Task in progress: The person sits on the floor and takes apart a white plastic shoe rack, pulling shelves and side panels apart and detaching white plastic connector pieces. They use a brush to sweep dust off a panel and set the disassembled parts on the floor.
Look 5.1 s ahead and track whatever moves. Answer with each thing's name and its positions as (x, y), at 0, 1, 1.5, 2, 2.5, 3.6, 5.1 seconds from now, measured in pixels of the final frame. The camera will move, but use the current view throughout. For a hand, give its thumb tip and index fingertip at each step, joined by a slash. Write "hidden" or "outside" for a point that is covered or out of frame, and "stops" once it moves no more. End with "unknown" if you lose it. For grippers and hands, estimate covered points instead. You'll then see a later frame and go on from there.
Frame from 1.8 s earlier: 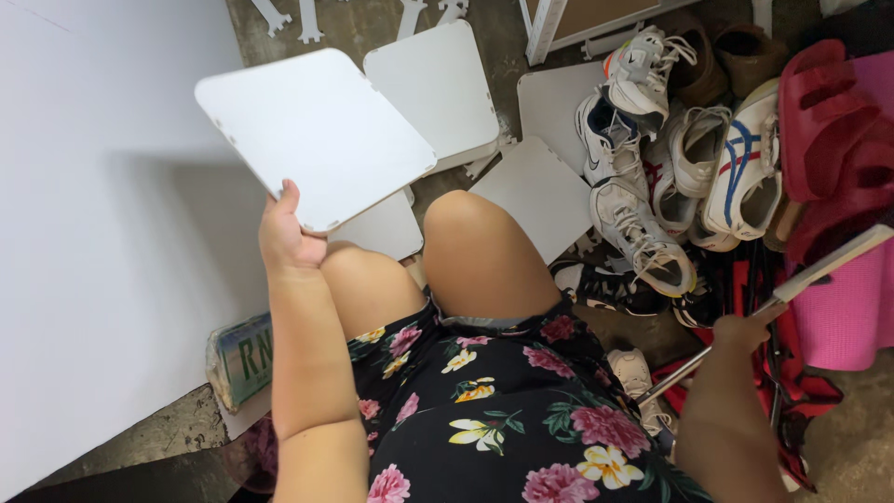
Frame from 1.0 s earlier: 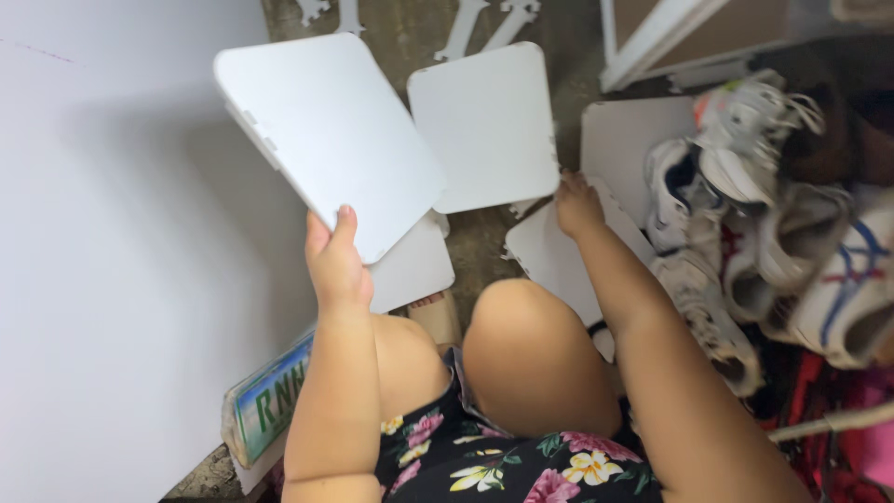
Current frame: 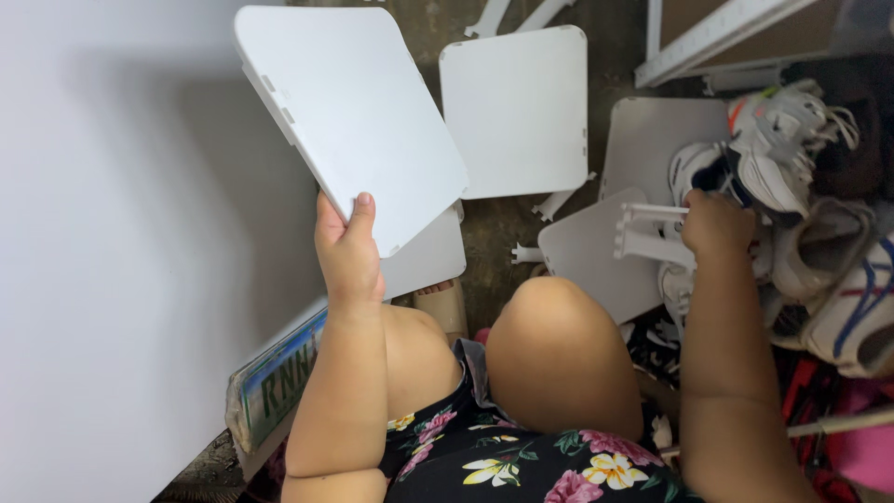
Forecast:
white plastic shelf panel: (353, 126) (411, 143) (419, 179) (376, 160) (324, 161) (353, 116) (379, 157)
long-handled brush: (831, 425) (796, 454) (847, 475) (725, 307) (686, 172) (610, 91) outside
white plastic connector piece: (657, 212) (374, 211) (386, 235) (379, 215) (351, 211) (380, 186) (381, 215)
white plastic connector piece: (654, 247) (646, 281) stops
left hand: (364, 193)/(347, 162) (366, 184)/(373, 174) (371, 210)/(382, 192) (364, 185)/(376, 177) (336, 184)/(345, 175) (373, 161)/(373, 148) (369, 186)/(371, 175)
right hand: (691, 214)/(689, 204) (760, 418)/(812, 445) (798, 467)/(840, 477) (739, 375)/(759, 341) (696, 232)/(713, 187) (613, 126)/(622, 78) outside

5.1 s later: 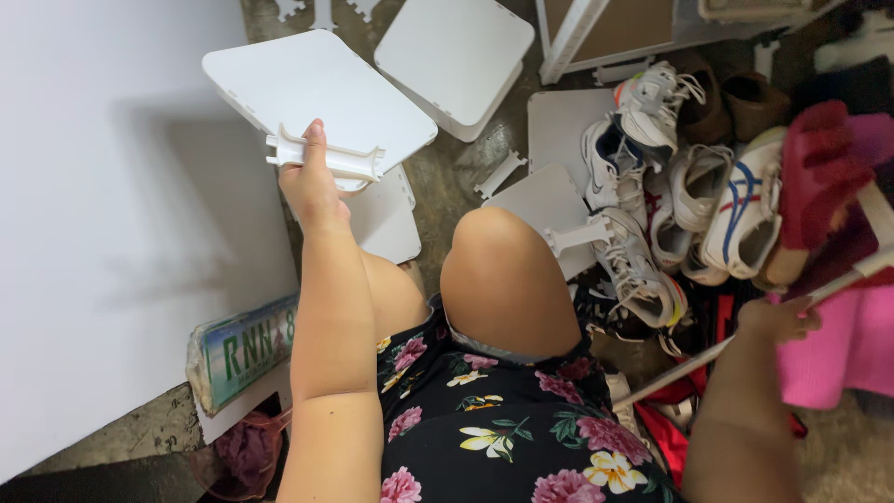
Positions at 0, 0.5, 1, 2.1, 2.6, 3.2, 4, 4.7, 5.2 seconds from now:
white plastic shelf panel: (321, 105) (333, 85) (364, 70) (388, 65) (374, 63) (291, 87) (276, 85) (285, 79) (289, 77)
long-handled brush: (817, 293) (734, 291) stops
white plastic shelf panel: (454, 53) (454, 53) (459, 47) (438, 103) stops
white plastic connector piece: (327, 156) (325, 114) (312, 72) (333, 84) (328, 79) outside (351, 11) (356, 16) (362, 22)
left hand: (314, 124)/(317, 126) (333, 116)/(332, 109) (344, 108)/(346, 104) (345, 130)/(373, 148) (350, 119)/(362, 114) (306, 136)/(275, 111) (296, 134)/(264, 109) (302, 130)/(273, 105) (306, 130)/(276, 104)
right hand: (780, 282)/(833, 278) (503, 100)/(498, 88) (450, 115)/(443, 114) (391, 141)/(389, 134) (381, 160)/(378, 146) (480, 28)/(480, 22) (372, 53)/(377, 49) (377, 57)/(383, 62) (384, 58)/(380, 59)

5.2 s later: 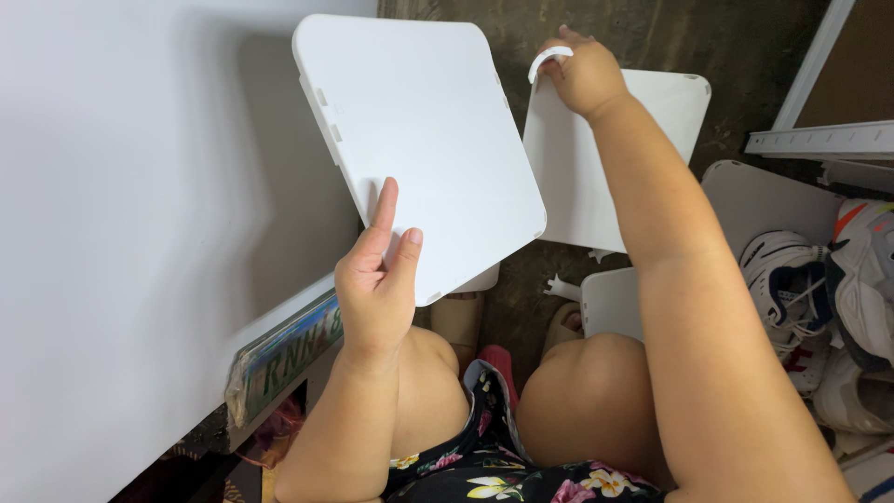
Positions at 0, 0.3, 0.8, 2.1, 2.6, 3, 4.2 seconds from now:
white plastic shelf panel: (420, 151) (426, 159) (419, 165) (433, 206) (425, 203) (427, 202) (435, 193)
white plastic connector piece: (548, 63) (525, 92) stops
white plastic connector piece: (601, 254) hidden hidden (680, 230) (828, 217) (712, 241) (691, 79)
left hand: (419, 234)/(392, 185) (417, 239)/(391, 189) (406, 254)/(381, 205) (414, 269)/(390, 217) (409, 272)/(385, 220) (409, 271)/(385, 219) (419, 263)/(396, 212)
right hand: (546, 63)/(539, 60) (559, 90)/(562, 63) (642, 239)/(659, 223) (756, 243)/(663, 219) (740, 251)/(781, 222) (711, 257)/(723, 238) (719, 59)/(724, 58)

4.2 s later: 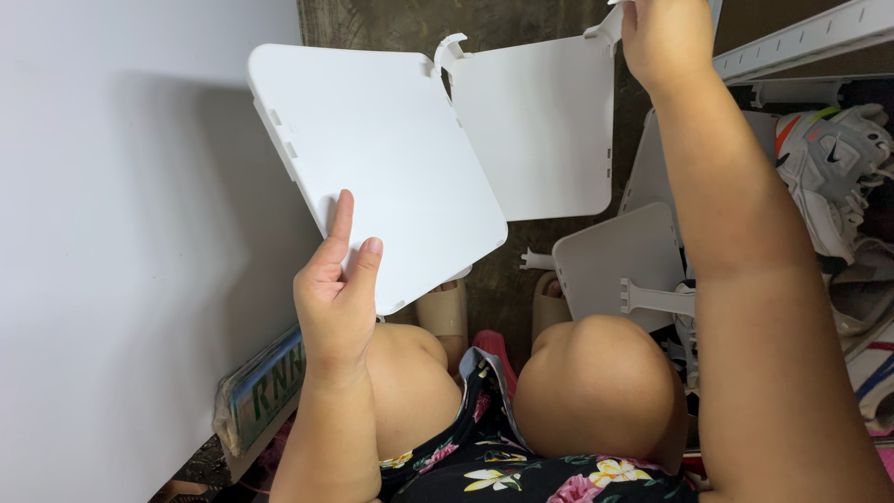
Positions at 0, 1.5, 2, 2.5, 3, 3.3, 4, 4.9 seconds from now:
white plastic shelf panel: (379, 170) (360, 155) (349, 158) (352, 179) (352, 184) (355, 184) (307, 172) (311, 198)
white plastic connector piece: (658, 299) (658, 299) (658, 299) (671, 322) (702, 301) (689, 300) (628, 176) (475, 166)
left hand: (377, 241)/(346, 197) (365, 227)/(332, 184) (344, 239)/(311, 197) (333, 262)/(301, 216) (343, 258)/(310, 210) (347, 254)/(314, 206) (321, 251)/(281, 210) (321, 250)/(276, 209)
right hand: (632, 3)/(636, 0) (624, 11)/(622, 9) (645, 89)/(666, 52) (639, 308)/(636, 288) (677, 254)/(673, 239) (698, 239)/(660, 227) (636, 162)/(643, 142) (473, 183)/(471, 149)

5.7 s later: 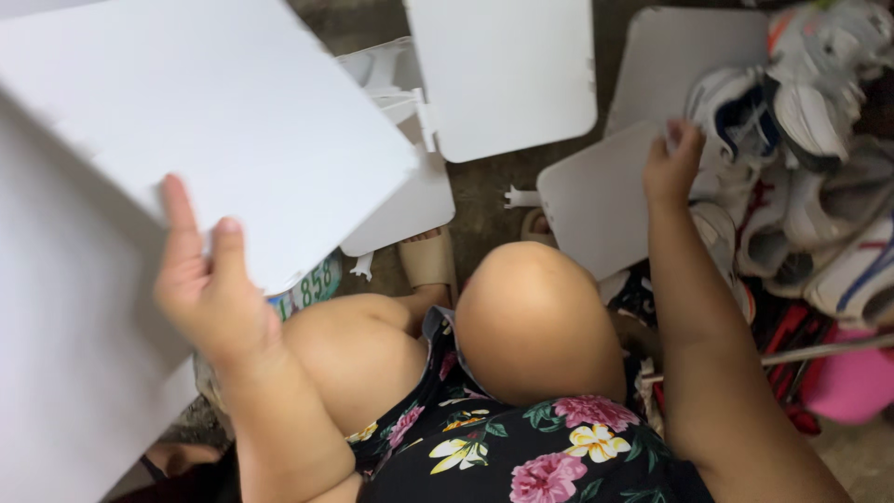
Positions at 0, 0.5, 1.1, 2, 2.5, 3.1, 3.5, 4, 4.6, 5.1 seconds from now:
white plastic shelf panel: (203, 126) (250, 129) (290, 159) (286, 147) (315, 152) (300, 146) (305, 156) (303, 158) (301, 163) (298, 163)
white plastic shelf panel: (601, 200) (597, 197) (893, 266) (828, 196) stops
white sneaker with orange and yellow heel: (719, 251) (719, 251) (719, 251) (705, 285) (763, 303) (771, 291) stops
white plastic connector piece: hidden hidden hidden hidden (683, 297) (670, 255) (662, 228) (620, 199) (613, 232) (598, 227)
left hand: (234, 226)/(175, 183) (226, 230)/(162, 182) (224, 268)/(159, 213) (242, 260)/(179, 211) (254, 246)/(194, 189) (275, 241)/(215, 192) (270, 252)/(209, 203) (263, 261)/(205, 209) (261, 265)/(200, 213) (261, 268)/(202, 220)
right hand: (656, 128)/(674, 112) (615, 244)/(600, 238) outside (644, 240)/(655, 205) (755, 287)/(834, 268) (651, 284)/(660, 271) (654, 244)/(661, 235) (634, 205)/(632, 187) (625, 226)/(637, 198) (609, 232)/(618, 199)

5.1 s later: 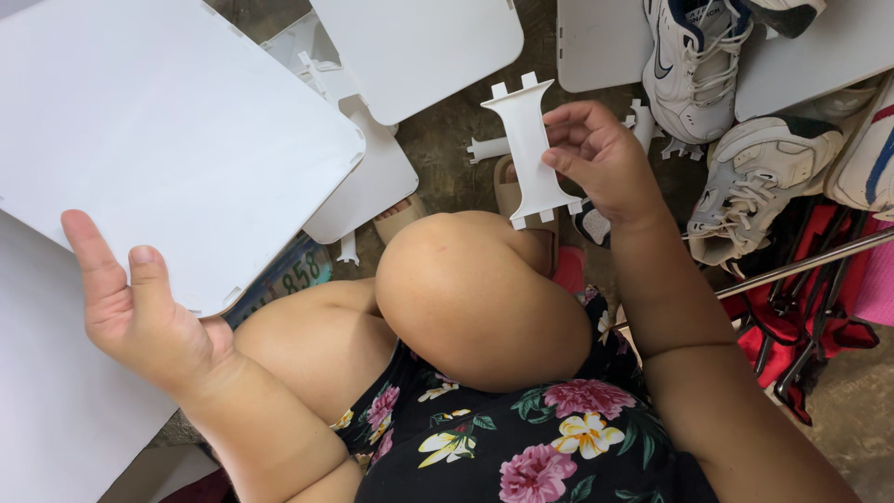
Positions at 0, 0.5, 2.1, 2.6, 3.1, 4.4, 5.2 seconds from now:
white plastic shelf panel: (168, 147) (153, 139) (190, 137) (182, 126) stops
white plastic connector piece: (531, 151) (553, 106) hidden hidden hidden hidden hidden
white plastic connector piece: (490, 148) (490, 148) (490, 148) (504, 129) (625, 36) (543, 92) (543, 92)
white plastic connector piece: (612, 162) (612, 162) (612, 162) (612, 162) hidden (626, 142) (582, 102)
left hand: (153, 257)/(80, 220) (155, 248)/(84, 211) (166, 249)/(79, 202) (167, 240)/(83, 193) (167, 236)/(83, 190) (159, 247)/(79, 199) (161, 242)/(79, 194)
right hand: (545, 155)/(548, 115) (560, 172)/(557, 146) outside (522, 137)/(521, 117) (654, 62)/(586, 58) (594, 163)/(633, 134) (604, 102)/(568, 97)

